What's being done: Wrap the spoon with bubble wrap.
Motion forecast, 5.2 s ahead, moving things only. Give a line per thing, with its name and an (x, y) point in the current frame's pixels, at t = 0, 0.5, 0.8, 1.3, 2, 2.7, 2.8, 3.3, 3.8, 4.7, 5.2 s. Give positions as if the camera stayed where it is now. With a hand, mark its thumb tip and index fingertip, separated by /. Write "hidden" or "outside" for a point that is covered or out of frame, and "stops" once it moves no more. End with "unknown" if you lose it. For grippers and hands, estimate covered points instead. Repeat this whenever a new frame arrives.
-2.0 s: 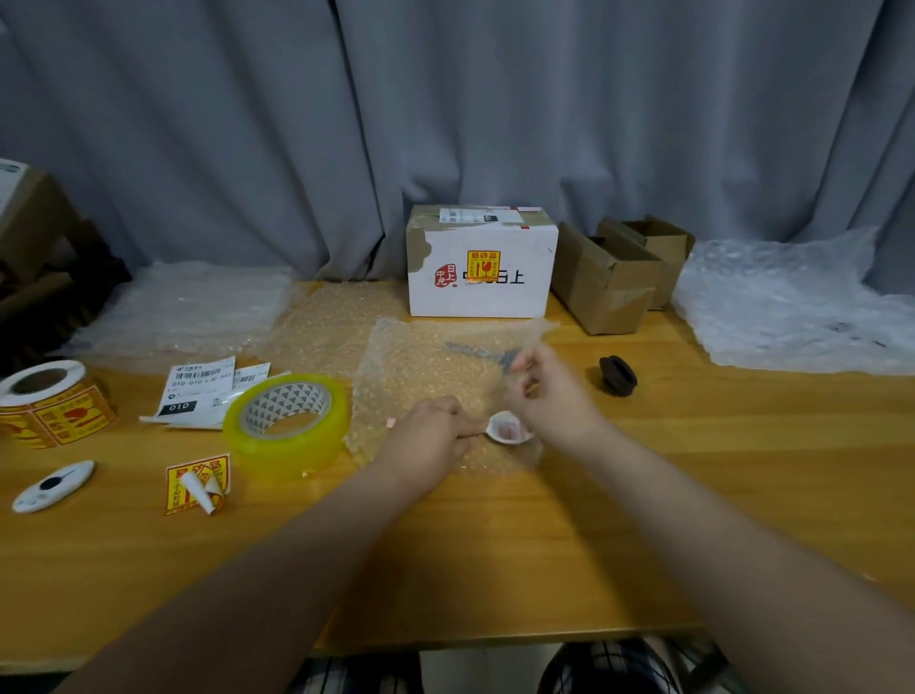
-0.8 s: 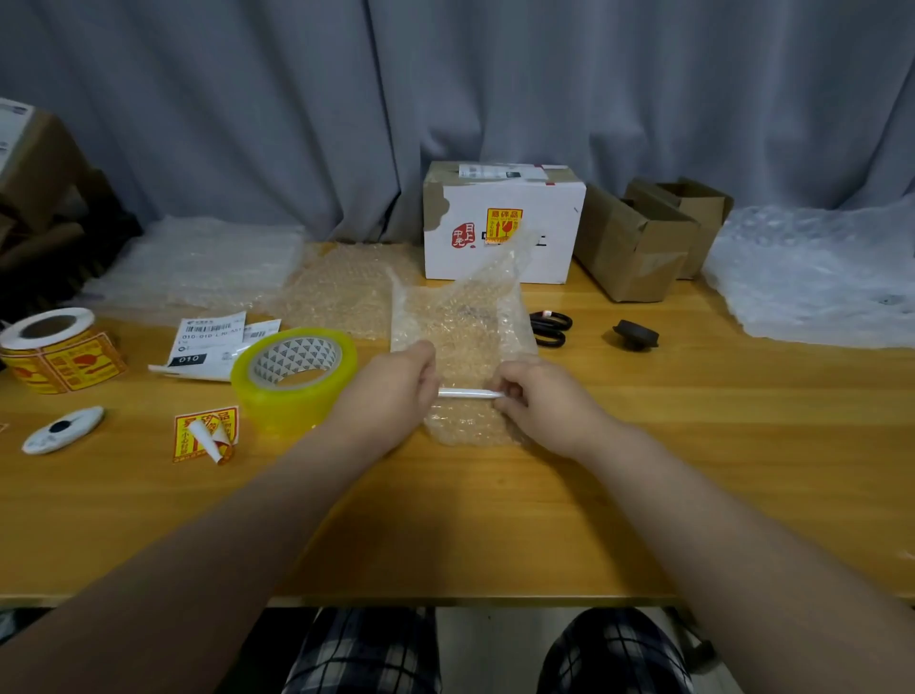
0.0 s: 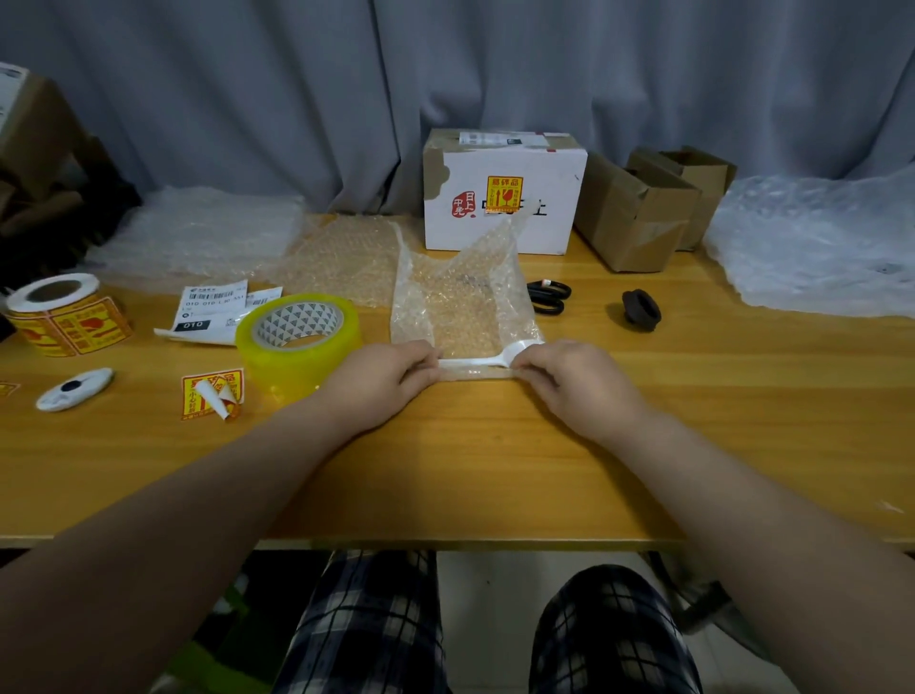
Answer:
white ceramic spoon: (479, 362) (473, 364) (475, 365) (487, 362) (508, 359) (515, 364) (516, 365) (509, 367) (491, 362) (483, 352) (489, 341)
small bubble wrap sheet: (463, 310) (468, 302) (467, 304) (474, 304) (489, 307) (490, 311) (487, 313) (492, 315) (491, 319) (492, 311) (498, 309)
left hand: (441, 371)/(431, 377) (433, 346)/(429, 338) (446, 332)/(443, 335) (451, 347)/(441, 354) (503, 369)/(517, 333) (500, 358)/(517, 342) (499, 357)/(516, 340) (484, 361)/(486, 336) (437, 363)/(436, 356) (438, 335)/(427, 331) (460, 332)/(452, 337)
right hand: (518, 369)/(511, 369) (516, 346)/(512, 346) (520, 347)/(513, 350) (527, 364)/(514, 358) (520, 330)/(527, 346) (520, 255)/(519, 223) (510, 245)/(525, 199) (518, 383)/(518, 346) (521, 364)/(517, 339) (522, 322)/(536, 343) (501, 348)/(521, 332)

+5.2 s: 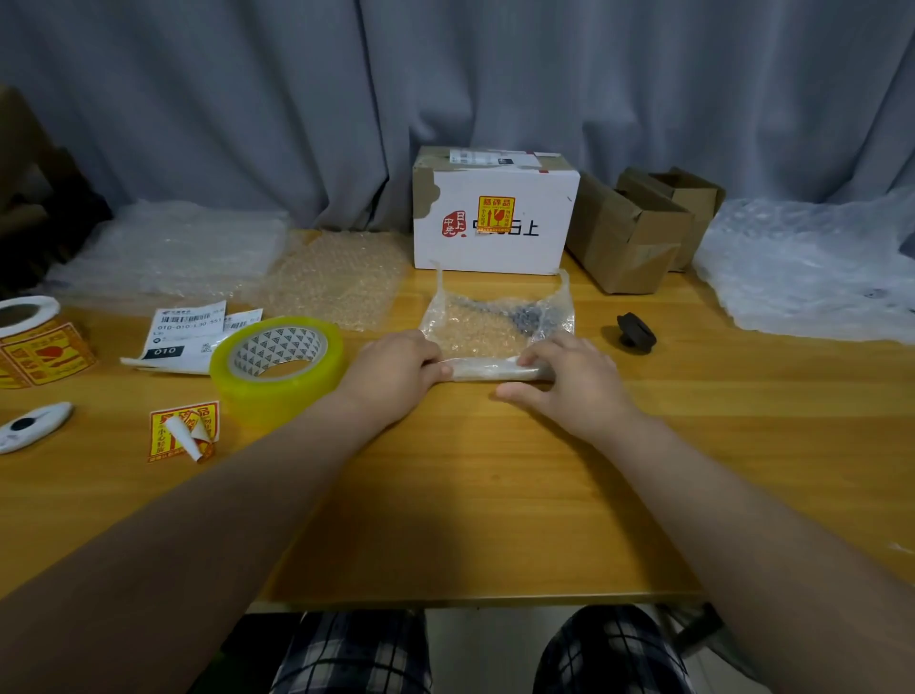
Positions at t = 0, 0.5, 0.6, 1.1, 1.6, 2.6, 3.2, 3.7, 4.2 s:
small bubble wrap sheet: (492, 336) (485, 349) (484, 346) (503, 352) (509, 347) (512, 370) (506, 365) (497, 379) (511, 375)
left hand: (453, 360)/(443, 365) (445, 347)/(420, 347) (422, 326)/(405, 328) (489, 359)/(458, 359) (472, 363)/(467, 358) (511, 403)/(514, 333) (515, 404)/(511, 337) (511, 337)/(494, 344) (511, 360)/(516, 356)
right hand: (495, 378)/(515, 359) (508, 359)/(519, 368) (508, 363)/(523, 374) (507, 386)/(516, 379) (508, 361)/(517, 380) (521, 340)/(524, 342) (517, 385)/(506, 365) (520, 408)/(521, 393) (507, 355)/(499, 351)

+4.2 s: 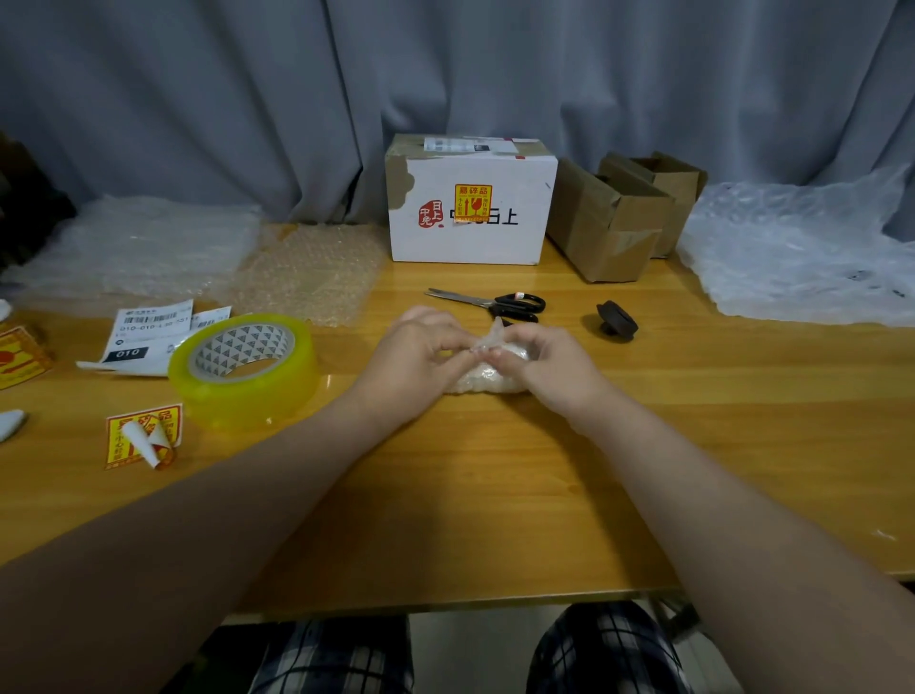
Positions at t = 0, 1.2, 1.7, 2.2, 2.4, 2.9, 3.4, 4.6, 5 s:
small bubble wrap sheet: (486, 368) (441, 319) (252, 261) (362, 285) (408, 292) (403, 271) (430, 245) (389, 295) (437, 309)
yellow packing tape roll: (243, 368) (243, 368) (249, 378) (436, 356) (474, 373) (473, 358) (481, 365) (510, 367) (511, 369)
left hand: (485, 353)/(491, 348) (433, 331)/(433, 326) (240, 275)/(223, 310) (366, 302)/(340, 337) (410, 312)/(392, 337) (417, 275)/(434, 296) (443, 252)/(460, 280) (406, 276)/(421, 288) (454, 292)/(458, 320)
right hand: (482, 347)/(474, 344) (435, 328)/(428, 282) (257, 418)/(235, 357) (440, 392)/(443, 339) (485, 405)/(489, 376) (523, 314)/(483, 326) (432, 334)/(464, 318) (537, 296)/(484, 296) (511, 310)/(470, 278)

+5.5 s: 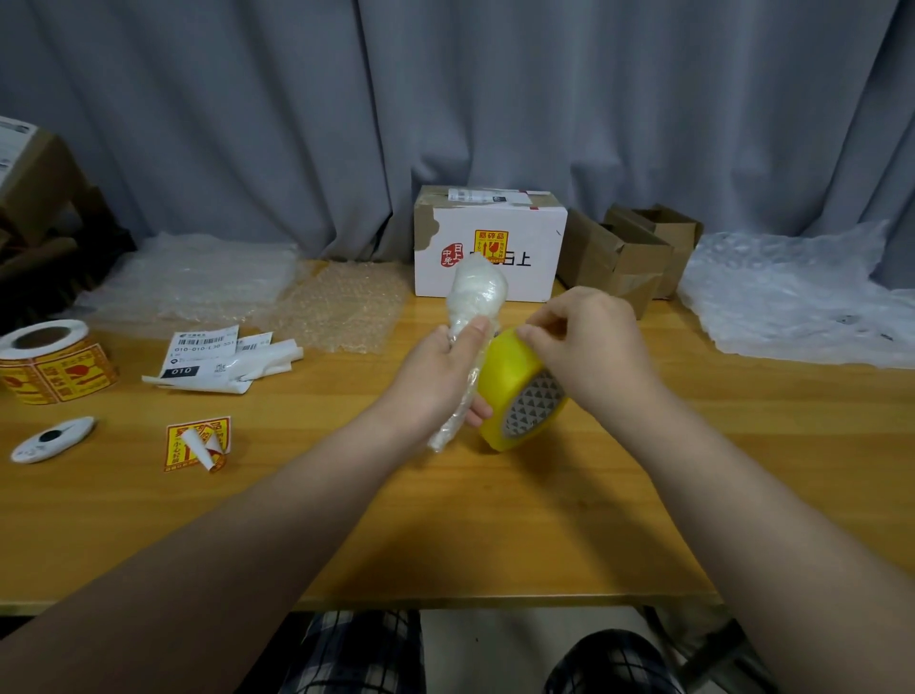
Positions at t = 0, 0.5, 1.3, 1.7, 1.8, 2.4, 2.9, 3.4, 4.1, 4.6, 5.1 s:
small bubble wrap sheet: (469, 323) (465, 281) (471, 324) (473, 328) (475, 331) (497, 333) (486, 313) (472, 289) (454, 325) (478, 305) (487, 287)
yellow packing tape roll: (520, 391) (508, 407) (498, 445) (490, 442) (490, 441) (490, 449) (490, 413) (505, 402) (505, 403) (496, 394) (492, 393)
left hand: (485, 312)/(486, 343) (477, 279)/(486, 306) (480, 337)/(465, 364) (468, 351)/(447, 341) (465, 355)/(450, 344) (493, 341)/(456, 364) (469, 310)/(450, 331) (459, 276)/(456, 304) (465, 289)/(466, 304) (456, 309)/(457, 299) (486, 297)/(469, 292)
right hand: (516, 315)/(528, 312) (507, 308)/(512, 317) (498, 344)/(496, 347) (484, 337)/(485, 340) (485, 334)/(486, 337) (491, 330)/(487, 325) (486, 306)/(523, 293) (480, 306)/(471, 326) (484, 309)/(470, 331) (459, 325)/(472, 306) (472, 310)/(470, 304)

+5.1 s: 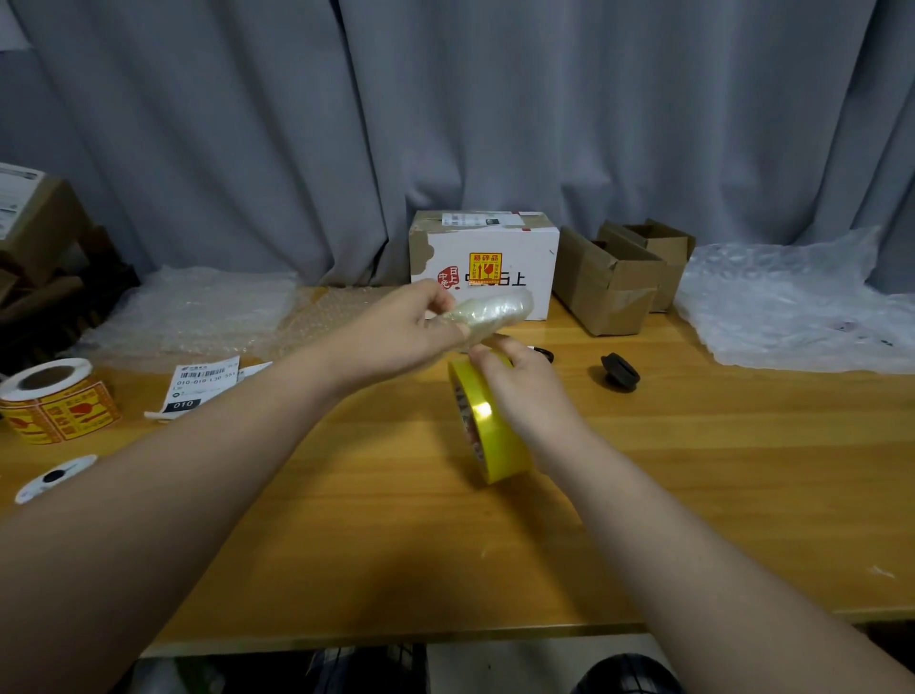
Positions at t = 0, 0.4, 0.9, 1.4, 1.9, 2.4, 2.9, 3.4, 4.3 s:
small bubble wrap sheet: (479, 313) (496, 295) (484, 274) (436, 280) (454, 252) (456, 256) (469, 266) (477, 276) (523, 319)
yellow packing tape roll: (489, 418) (491, 408) (483, 388) (476, 382) (485, 380) (454, 386) (432, 388) (443, 386) (439, 398)
left hand: (478, 324)/(461, 319) (489, 305)/(461, 322) (474, 289)/(470, 274) (468, 313)/(477, 312) (494, 338)/(483, 321) (488, 317)/(477, 308) (482, 336)/(461, 329) (486, 340)/(458, 292) (506, 355)/(483, 347)
right hand: (465, 336)/(464, 329) (483, 332)/(496, 331) (472, 292)/(483, 291) (470, 288)/(467, 287) (462, 285)/(480, 288) (476, 292)/(495, 288) (484, 308)/(493, 298) (472, 288)/(496, 304) (534, 315)/(533, 320)

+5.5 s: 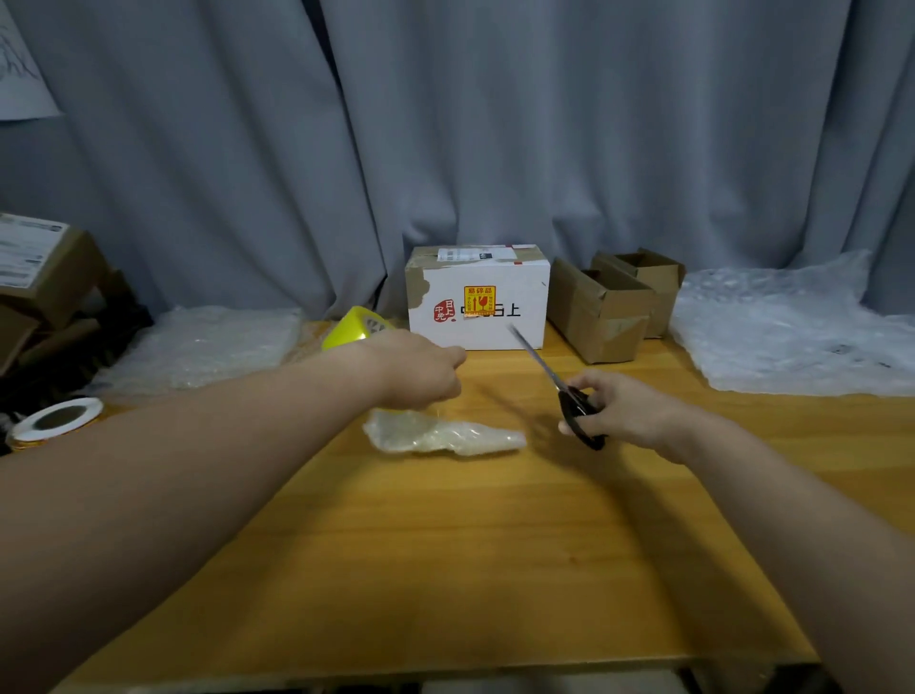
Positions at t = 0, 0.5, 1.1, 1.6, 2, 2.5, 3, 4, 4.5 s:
small bubble wrap sheet: (443, 436) (420, 460) (461, 468) (445, 478) stops
yellow packing tape roll: (357, 333) (391, 298) (401, 322) (352, 424) (374, 447) (393, 447) (388, 456) (386, 472) (396, 473)
black-handled scissors: (563, 389) (488, 437) (506, 452) (520, 445) (503, 480) stops
left hand: (424, 384)/(430, 382) (466, 364)/(471, 355) (476, 388)/(477, 385) (410, 387)/(403, 384) (417, 378)/(413, 385) (423, 396)/(417, 374) (422, 377)/(412, 395) (417, 407)/(396, 390) (440, 447)/(425, 398)
right hand: (559, 434)/(554, 400) (465, 469)/(504, 424) (488, 466)/(517, 435) (532, 463)/(522, 425) (439, 376)/(444, 369) (425, 380)/(431, 388) (431, 399)/(424, 392) (428, 422)/(427, 393) (435, 439)/(434, 432)

